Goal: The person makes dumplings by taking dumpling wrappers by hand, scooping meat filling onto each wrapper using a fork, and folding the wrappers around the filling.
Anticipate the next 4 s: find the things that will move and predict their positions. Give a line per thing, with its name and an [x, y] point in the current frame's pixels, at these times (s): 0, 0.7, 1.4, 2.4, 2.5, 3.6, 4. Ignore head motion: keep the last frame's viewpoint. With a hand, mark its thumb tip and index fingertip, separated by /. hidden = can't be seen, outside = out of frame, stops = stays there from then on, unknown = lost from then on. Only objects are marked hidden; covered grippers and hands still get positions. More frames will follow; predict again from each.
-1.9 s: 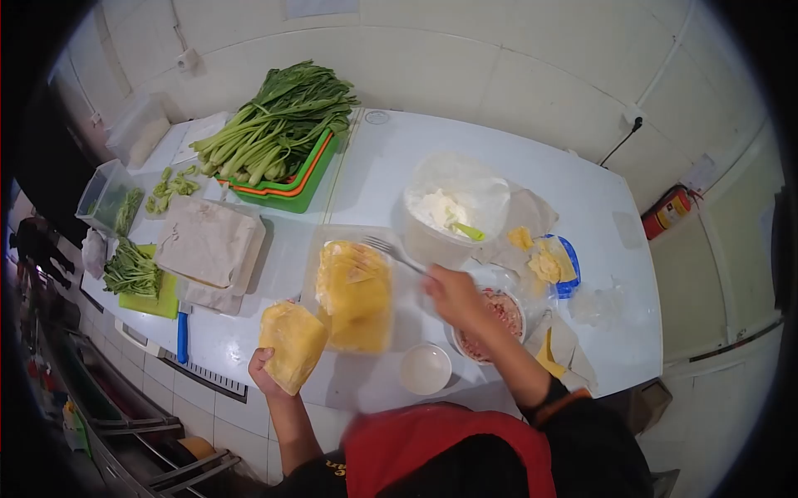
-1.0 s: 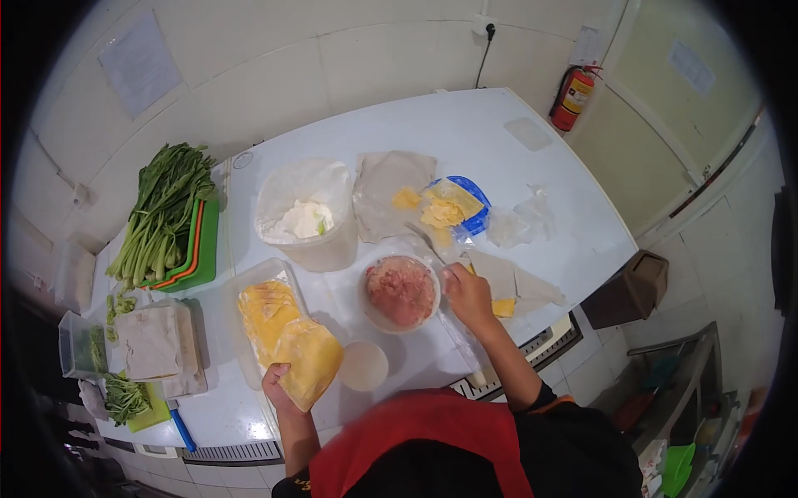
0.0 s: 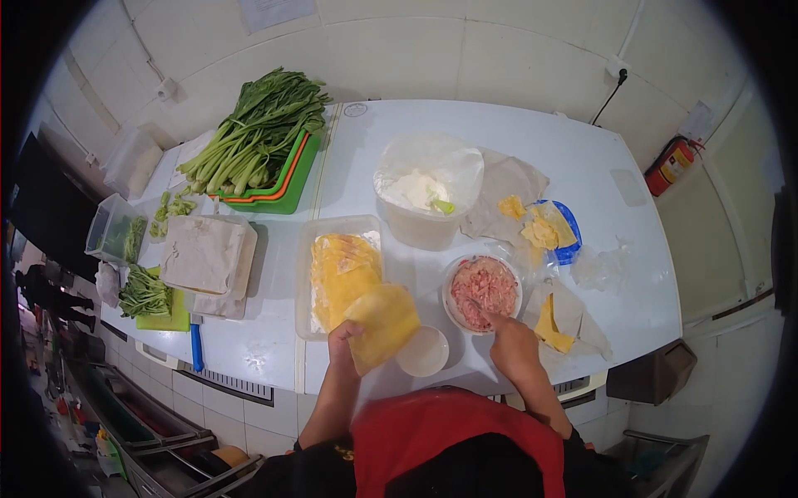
metal fork: [481, 312] [477, 326] [472, 339] [467, 340] [462, 339] [392, 339] [315, 283]
yellow dumpling wrapper: [382, 326] [377, 330] [419, 353] [416, 345] [415, 345] [386, 357] [316, 311]
yellow dumpling wrapper: hidden hidden hidden hidden hidden [394, 317] [231, 348]
left hand: [357, 329]/[381, 299] [354, 334]/[379, 302] [389, 370]/[426, 335] [399, 351]/[432, 305] [400, 354]/[431, 305] [356, 326]/[385, 311] [215, 359]/[212, 325]
right hand: [498, 336]/[489, 314] [509, 352]/[493, 334] [517, 345]/[501, 336] [449, 340]/[452, 342] [443, 343]/[447, 342] [407, 347]/[409, 331] [328, 292]/[333, 280]

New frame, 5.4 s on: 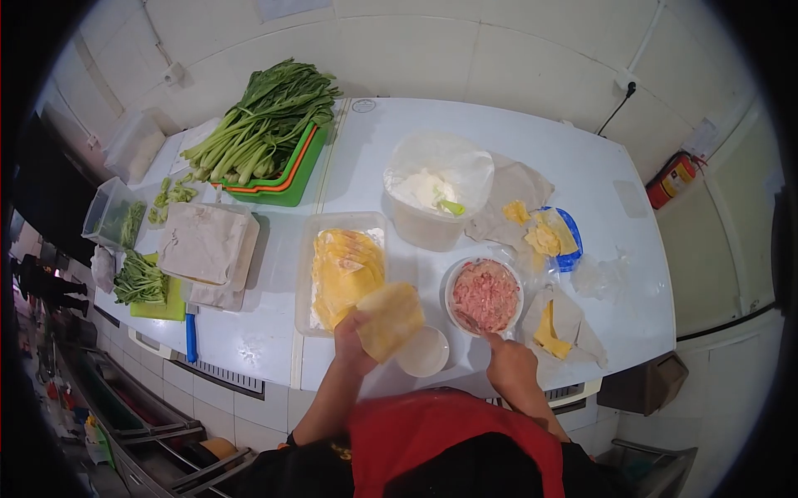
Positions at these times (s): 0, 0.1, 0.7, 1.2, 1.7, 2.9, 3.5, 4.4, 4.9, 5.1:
metal fork: [474, 325] [484, 334] [490, 306] [482, 301] [487, 311] [499, 345] [439, 304] [434, 310] [431, 306] [460, 281]
yellow dumpling wrapper: [389, 320] [388, 320] [390, 320] [389, 320] [391, 318] [423, 354] [428, 356] [421, 352] [421, 351] [428, 355]
left hand: [364, 314]/[396, 293] [362, 315]/[393, 293] [366, 315]/[395, 295] [366, 315]/[397, 293] [369, 316]/[396, 295] [397, 347]/[448, 322] [408, 351]/[447, 319] [430, 332]/[428, 328] [428, 329]/[427, 327] [419, 326]/[422, 324]
right hand: [496, 352]/[489, 337] [502, 354]/[493, 340] [519, 333]/[507, 319] [508, 323]/[500, 310] [517, 331]/[502, 316] [544, 348]/[531, 340] [468, 347]/[454, 339] [452, 362]/[447, 358] [448, 365]/[451, 359] [460, 346]/[466, 342]

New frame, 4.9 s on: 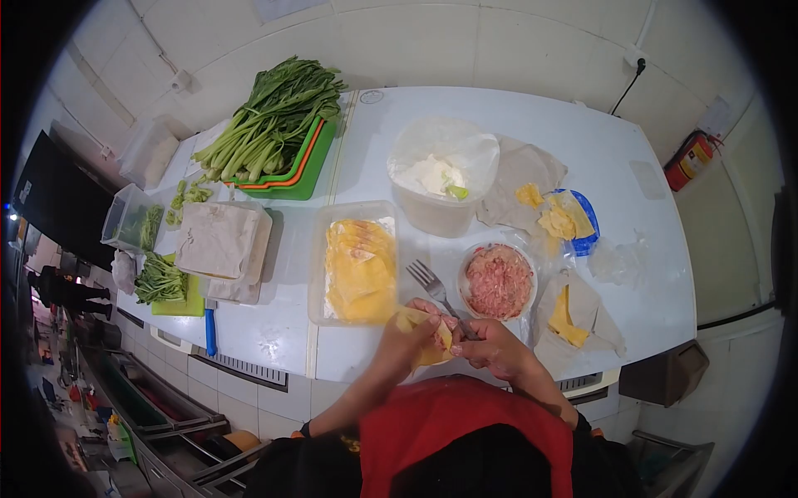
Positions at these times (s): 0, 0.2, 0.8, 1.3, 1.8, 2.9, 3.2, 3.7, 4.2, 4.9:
metal fork: [436, 293] [465, 266] [489, 267] [467, 280] [418, 296] [453, 240] hidden hidden hidden hidden
yellow dumpling wrapper: [426, 339] [435, 343] [444, 337] [432, 334] [427, 335] [349, 258] [355, 258] [358, 258] [359, 271] [359, 271]
grey wrapping paper: [580, 319] [580, 319] [580, 319] [580, 319] [580, 319] [580, 319] [580, 319] [580, 319] [610, 328] [588, 336]
left hand: [434, 316]/[433, 314] [425, 313]/[429, 310] [422, 318]/[448, 314] [413, 313]/[447, 299] [412, 333]/[432, 318] [341, 274]/[348, 265] [345, 263]/[343, 263] [351, 263]/[349, 252] [539, 365]/[557, 349] [535, 358]/[546, 330]
right hand: [455, 352]/[458, 347] [467, 333]/[473, 329] [476, 313]/[482, 312] [462, 330]/[467, 320] [437, 330]/[449, 324] [496, 256]/[488, 249] [534, 284]/[533, 279] [537, 278]/[535, 270] [561, 321]/[561, 318] [640, 300]/[635, 297]

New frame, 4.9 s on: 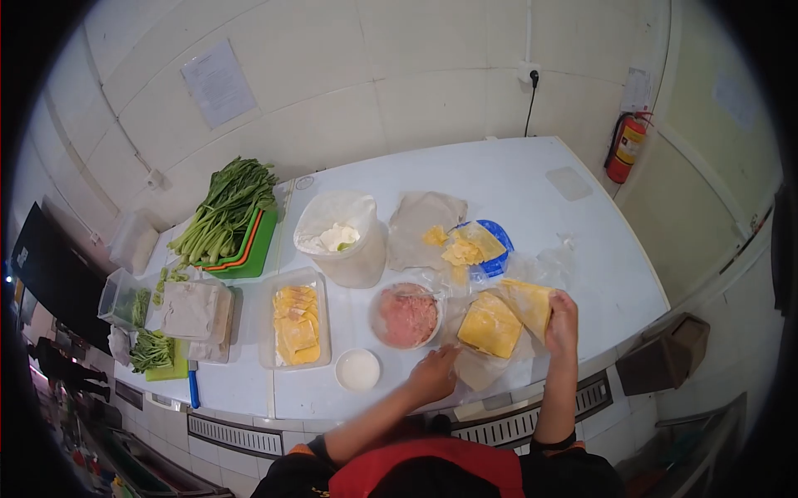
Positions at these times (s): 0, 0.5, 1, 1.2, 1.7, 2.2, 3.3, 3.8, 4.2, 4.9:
metal fork: hidden hidden hidden [385, 300] [390, 299] [395, 298] [404, 329] [388, 348] [392, 354] [425, 335]
stack of yellow dumpling wrappers: [529, 305] [437, 321] [353, 314] [332, 341] [346, 355] [329, 374] [335, 374] [355, 379] [353, 387] [350, 386]
grey wrapping paper: [496, 342] [477, 334] stops
left hand: [451, 374]/[457, 347] [418, 329]/[420, 304] [327, 342]/[344, 326] [305, 341]/[326, 315] [302, 354]/[329, 331] [295, 378]/[316, 354] [309, 378]/[334, 354] [320, 379]/[351, 356] [317, 391]/[348, 366] [311, 391]/[339, 365]
right hand: [549, 294]/[544, 293] [468, 291]/[450, 284] [356, 338]/[345, 309] [334, 396]/[312, 374] [401, 294]/[394, 272] [434, 311]/[422, 303] [440, 337]/[425, 330] [432, 347]/[415, 342] [440, 351]/[423, 346] [443, 337]/[432, 335]

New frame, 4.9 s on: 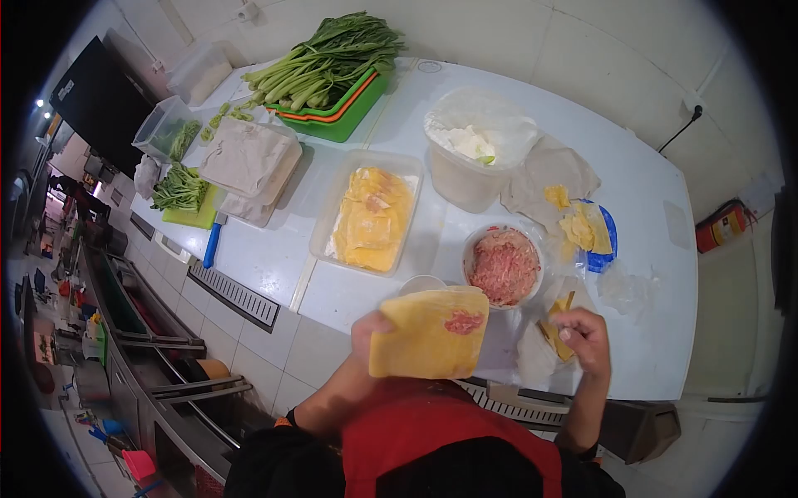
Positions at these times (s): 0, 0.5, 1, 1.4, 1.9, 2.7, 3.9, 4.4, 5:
metal fork: [549, 321] [500, 320] [467, 277] [434, 271] [423, 268] [363, 352] [512, 265] [517, 270] [505, 283]
stack of yellow dumpling wrappers: [428, 334] [433, 327] [428, 330] [421, 326] [412, 322] [363, 291] [377, 301] [384, 309] [377, 304]
yellow dumpling wrapper: [430, 332] [438, 323] [437, 326] [429, 321] [418, 319] [356, 339] [370, 219] stops
left hand: [376, 323]/[424, 302] [406, 323]/[439, 293] [402, 333]/[441, 299] [400, 324]/[433, 301] [389, 321]/[425, 296] [325, 295]/[353, 278] [338, 301]/[367, 281] [340, 306]/[373, 285] [333, 304]/[365, 281]
right hand: [557, 329]/[547, 320] [490, 313]/[486, 320] [461, 326]/[470, 316] [445, 323]/[456, 313] [432, 322]/[436, 315] [399, 347]/[388, 336] [539, 295]/[533, 279] [534, 296]/[525, 279] [532, 307]/[522, 292]

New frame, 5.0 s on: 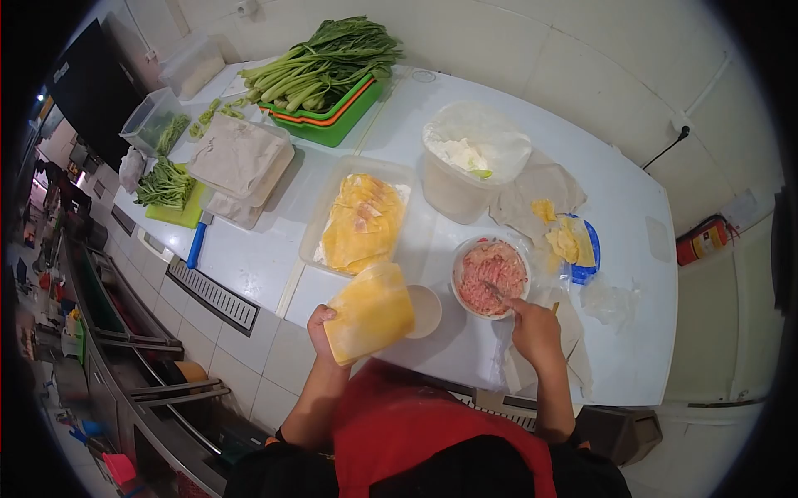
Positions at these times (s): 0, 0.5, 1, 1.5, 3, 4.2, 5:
metal fork: [496, 294] [510, 306] [489, 320] [539, 306] [423, 281] [438, 308] [397, 340]
stack of yellow dumpling wrappers: [369, 312] [388, 316] [426, 331] [416, 336] [396, 327] [403, 290] [411, 280]
yellow dumpling wrapper: hidden hidden [428, 330] [420, 334] [408, 319] [410, 301] [413, 290]
left hand: [325, 311]/[358, 289] [352, 310]/[386, 290] [390, 320]/[435, 297] [371, 324]/[429, 298] [372, 332]/[416, 273] [393, 290]/[409, 250] [381, 273]/[414, 253]
right hand: [521, 316]/[511, 303] [537, 326]/[523, 314] [524, 334]/[512, 321] [543, 316]/[535, 309] [432, 323]/[443, 310] [411, 344]/[412, 338] [412, 344]/[404, 331]

